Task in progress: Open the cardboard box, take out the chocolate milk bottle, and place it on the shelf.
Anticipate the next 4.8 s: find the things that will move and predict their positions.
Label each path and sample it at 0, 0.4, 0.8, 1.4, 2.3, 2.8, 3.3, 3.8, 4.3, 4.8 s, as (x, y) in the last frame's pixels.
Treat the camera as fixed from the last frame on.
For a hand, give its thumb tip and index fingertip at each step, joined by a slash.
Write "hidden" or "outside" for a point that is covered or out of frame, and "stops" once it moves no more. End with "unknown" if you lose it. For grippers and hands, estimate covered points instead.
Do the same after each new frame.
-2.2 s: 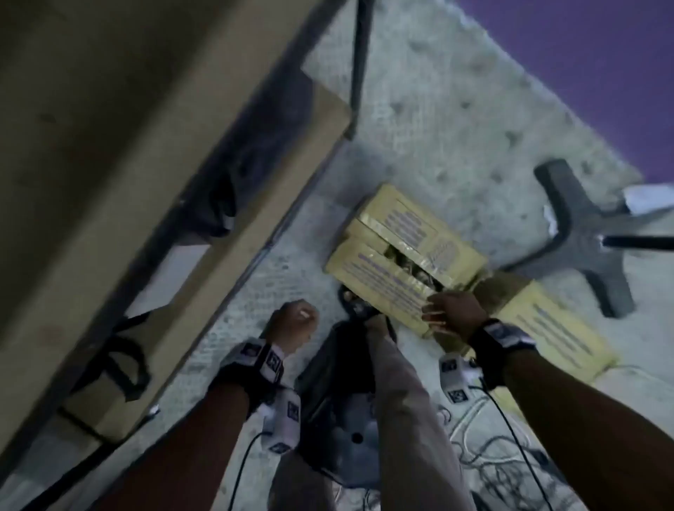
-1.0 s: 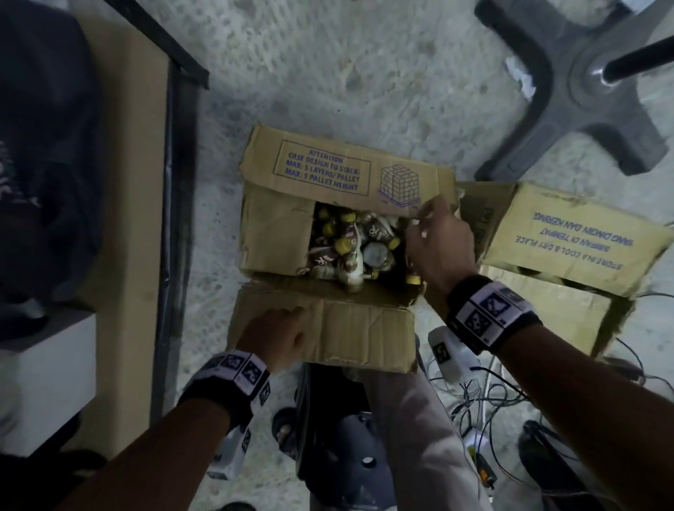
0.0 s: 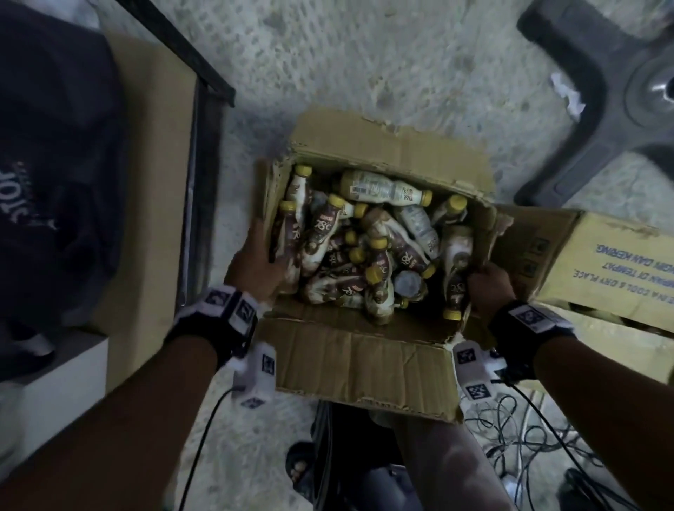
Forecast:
cardboard box: (374, 248) (373, 245) (300, 284) (207, 438) outside outside stops
yellow-capped chocolate milk bottle: (332, 287) (332, 287) (332, 287) (332, 287) (332, 287) (258, 462) (259, 450) outside outside outside
yellow-capped chocolate milk bottle: (456, 269) (456, 269) (456, 269) (456, 269) (456, 269) (270, 303) (268, 309) (296, 335) (315, 411) outside
left hand: (290, 253)/(262, 218) (260, 242)/(257, 238) (213, 319)/(211, 337) (213, 463)/(216, 476) (218, 506)/(228, 509) (262, 470)/(245, 452) (261, 454)/(244, 437) (232, 509)/(231, 499) outside outside
right hand: (470, 281)/(464, 274) (476, 268)/(483, 280) (434, 216)/(449, 225) (293, 291)/(299, 291) (248, 372)/(253, 381) (250, 407)/(244, 361) (241, 398)/(236, 358) (225, 452)/(230, 398) outside outside

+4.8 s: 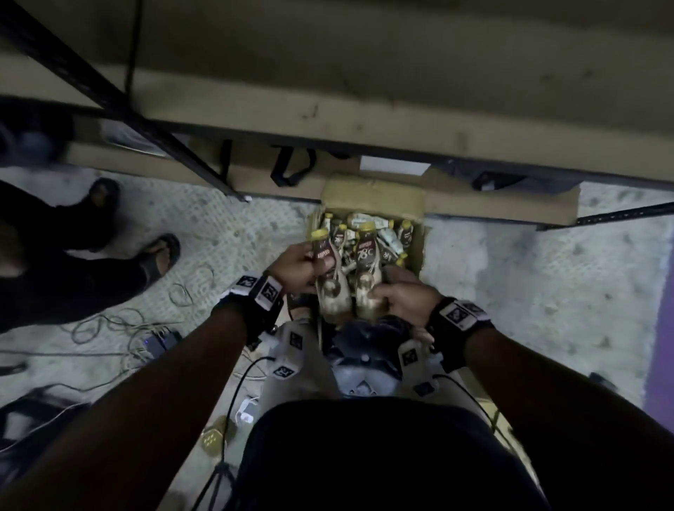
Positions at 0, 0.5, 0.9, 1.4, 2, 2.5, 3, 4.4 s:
yellow-capped chocolate milk bottle: (330, 276) (517, 166) hidden hidden hidden hidden hidden hidden
yellow-capped chocolate milk bottle: (369, 272) (510, 162) hidden hidden hidden hidden hidden hidden
left hand: (331, 259)/(333, 253) (443, 138)/(443, 105) unknown
right hand: (366, 296)/(357, 280) (480, 197)/(475, 151) unknown

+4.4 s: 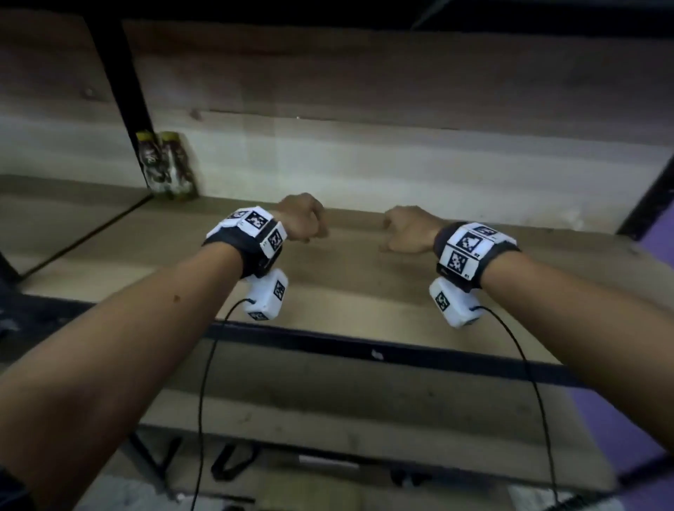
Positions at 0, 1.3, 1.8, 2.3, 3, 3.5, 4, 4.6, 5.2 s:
yellow-capped chocolate milk bottle: hidden outside outside outside outside outside outside (327, 364) (266, 249)
yellow-capped chocolate milk bottle: hidden outside outside outside outside outside outside (369, 368) (301, 250)
left hand: (320, 232)/(325, 236) outside outside outside outside outside outside (345, 370)/(339, 358) (276, 240)/(273, 231)
right hand: (379, 244)/(385, 228) outside outside outside outside outside outside (356, 367)/(343, 356) (283, 245)/(278, 240)

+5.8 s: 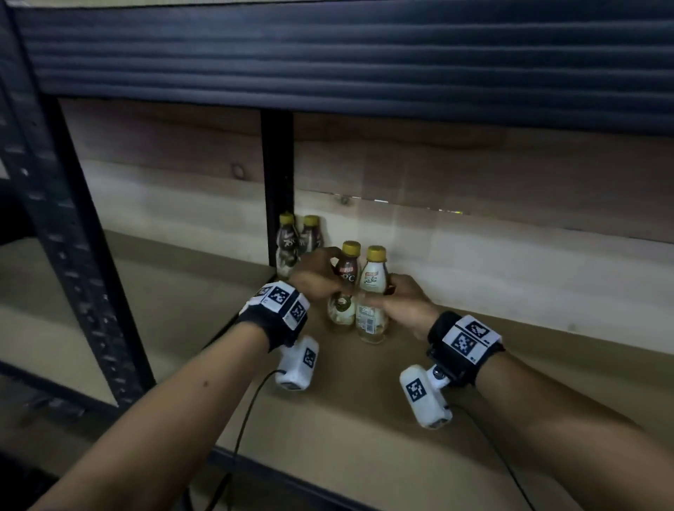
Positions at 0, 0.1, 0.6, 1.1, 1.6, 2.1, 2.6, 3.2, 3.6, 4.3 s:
yellow-capped chocolate milk bottle: (344, 284) (343, 276) (337, 257) (338, 257) (333, 254) (331, 257) (331, 257) (331, 257) hidden hidden
yellow-capped chocolate milk bottle: (372, 294) (367, 284) (365, 259) (358, 259) (355, 260) (355, 260) (355, 260) (355, 260) hidden hidden
left hand: (357, 294)/(348, 264) (350, 282)/(345, 254) (340, 254)/(334, 244) (340, 251)/(335, 242) (340, 256)/(340, 261) (469, 340)/(465, 338) outside outside outside outside
right hand: (356, 296)/(361, 286) (352, 287)/(357, 278) (351, 264)/(359, 253) (346, 262)/(355, 256) (376, 268)/(387, 253) (507, 358)/(504, 335) outside outside outside outside

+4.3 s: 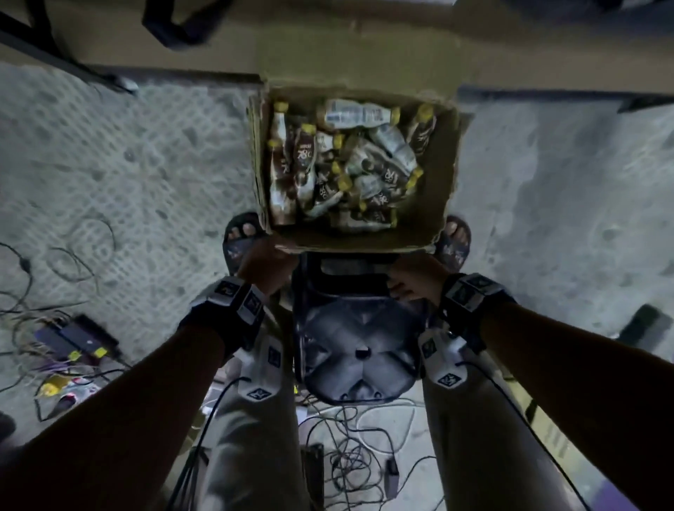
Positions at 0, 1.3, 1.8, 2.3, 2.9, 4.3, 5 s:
yellow-capped chocolate milk bottle: (280, 182) (277, 177) (293, 213) (267, 242) hidden hidden hidden
yellow-capped chocolate milk bottle: (363, 220) (353, 210) (371, 214) (364, 247) hidden hidden hidden
left hand: (294, 259)/(292, 255) (311, 189)/(278, 191) (312, 228)/(297, 220) (280, 271)/(272, 243) unknown
right hand: (389, 274)/(386, 279) (344, 205)/(346, 205) (357, 213)/(359, 210) (343, 244)/(347, 236) unknown

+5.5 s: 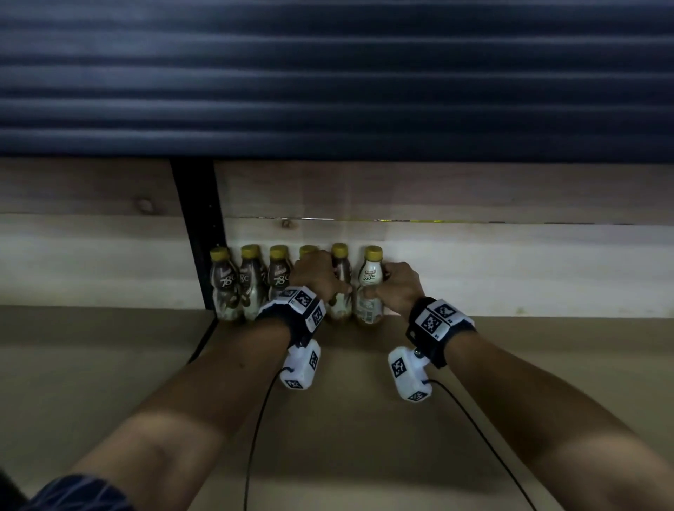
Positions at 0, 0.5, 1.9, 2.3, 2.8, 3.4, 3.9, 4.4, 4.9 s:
yellow-capped chocolate milk bottle: (339, 281) (338, 286) (387, 308) (387, 308) hidden hidden hidden hidden hidden
yellow-capped chocolate milk bottle: (370, 284) (365, 286) (415, 306) (415, 306) hidden hidden hidden hidden hidden
left hand: (353, 291)/(334, 280) (345, 276)/(329, 260) outside/(625, 452) outside outside outside outside outside outside
right hand: (360, 294)/(366, 279) (356, 289)/(372, 270) outside/(661, 449) outside outside outside outside outside outside

